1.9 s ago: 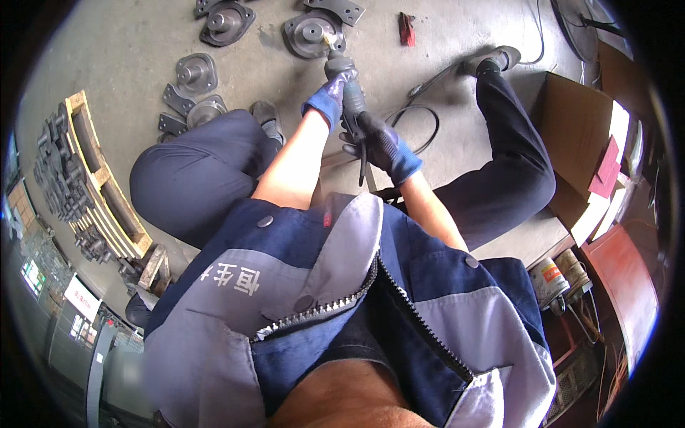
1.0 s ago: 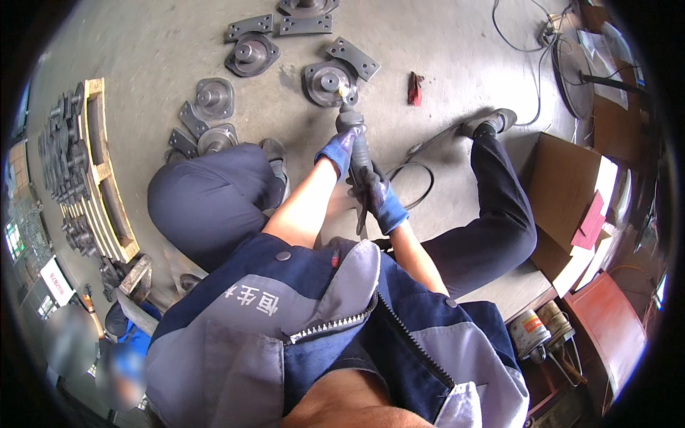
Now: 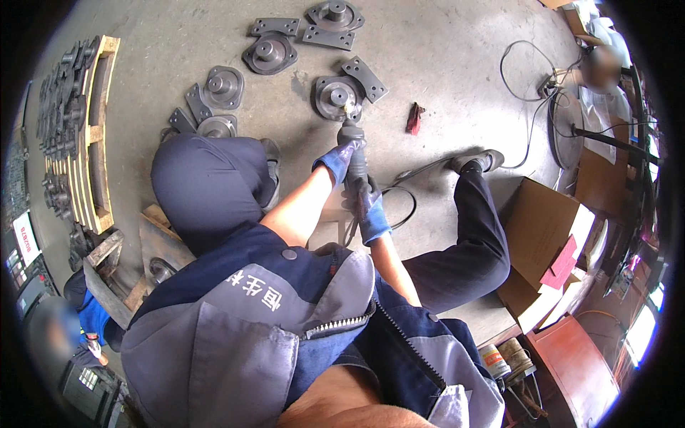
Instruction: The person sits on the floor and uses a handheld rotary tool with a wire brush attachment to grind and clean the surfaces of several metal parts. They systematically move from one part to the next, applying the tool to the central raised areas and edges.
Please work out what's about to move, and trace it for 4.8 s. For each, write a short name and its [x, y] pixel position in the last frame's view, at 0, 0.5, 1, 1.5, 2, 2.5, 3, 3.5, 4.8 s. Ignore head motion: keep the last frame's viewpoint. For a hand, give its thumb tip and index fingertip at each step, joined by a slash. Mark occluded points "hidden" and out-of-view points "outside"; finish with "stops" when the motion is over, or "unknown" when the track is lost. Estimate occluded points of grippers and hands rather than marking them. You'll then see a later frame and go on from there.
corded rotary tool with wire brush: [355, 163] [358, 163] [360, 161] [364, 153] [364, 144] [365, 153] [358, 163] [344, 155] [338, 158]
left hand: [363, 142]/[364, 149] [360, 140]/[366, 149] [363, 138]/[370, 147] [367, 129]/[374, 139] [364, 121]/[373, 131] [367, 131]/[371, 140] [359, 141]/[369, 150] [344, 132]/[350, 141] [340, 135]/[345, 145]
right hand: [360, 179]/[357, 175] [360, 179]/[357, 174] [364, 177]/[361, 172] [370, 166]/[364, 165] [369, 158]/[364, 155] [370, 169]/[363, 165] [365, 179]/[360, 176] [348, 171]/[346, 167] [341, 173]/[336, 171]

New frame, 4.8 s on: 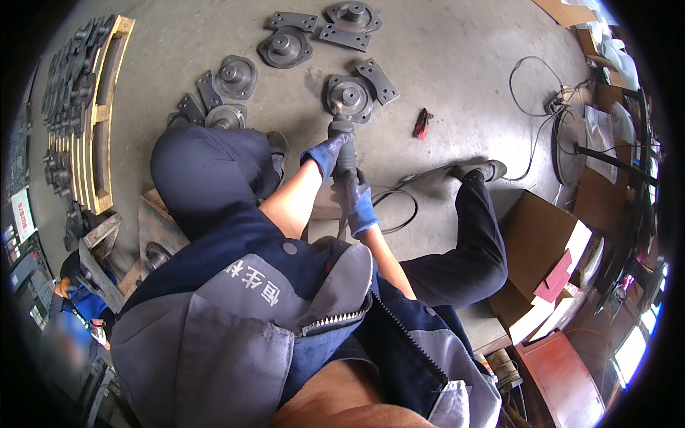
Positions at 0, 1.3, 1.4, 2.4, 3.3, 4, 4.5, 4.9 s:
corded rotary tool with wire brush: [346, 156] [345, 159] [345, 160] [335, 146] [354, 160] [346, 156] stops
left hand: [349, 134]/[353, 145] [349, 138]/[353, 148] [348, 137]/[352, 148] [334, 127]/[344, 133] [357, 141]/[362, 153] [356, 141]/[355, 150] [359, 140]/[361, 141] unknown
right hand: [348, 171]/[343, 170] [348, 176]/[346, 173] [347, 176]/[347, 172] [378, 109]/[382, 109] [354, 174]/[349, 182] [336, 180]/[331, 174] [352, 185]/[343, 170] [345, 175]/[338, 174]

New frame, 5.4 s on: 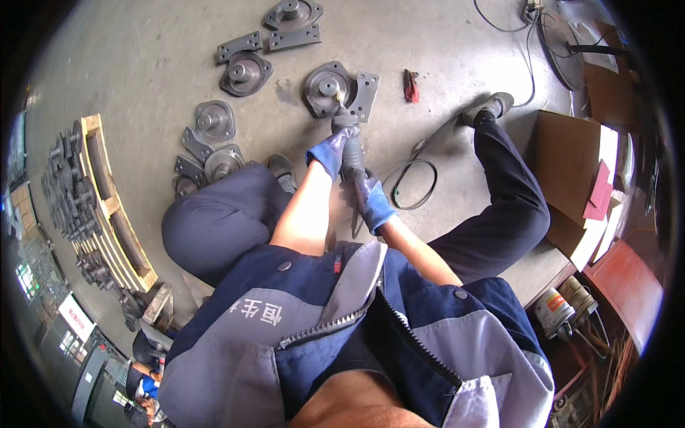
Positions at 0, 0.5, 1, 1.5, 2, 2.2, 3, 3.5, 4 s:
corded rotary tool with wire brush: [351, 150] [358, 146] [363, 136] [364, 128] [365, 127] [366, 132] [351, 147] [342, 148] [321, 140]
left hand: [353, 128]/[359, 134] [358, 123]/[364, 130] [361, 111]/[369, 117] [361, 104]/[369, 109] [361, 101]/[370, 107] [363, 106]/[372, 114] [342, 121]/[357, 129] [333, 124]/[347, 131] [308, 115]/[323, 117]
right hand: [354, 167]/[346, 175] [360, 162]/[355, 171] [369, 149]/[365, 158] [370, 138]/[366, 150] [372, 137]/[367, 146] [373, 147]/[369, 154] [358, 160]/[354, 165] [351, 165]/[351, 164] [336, 167]/[334, 153]

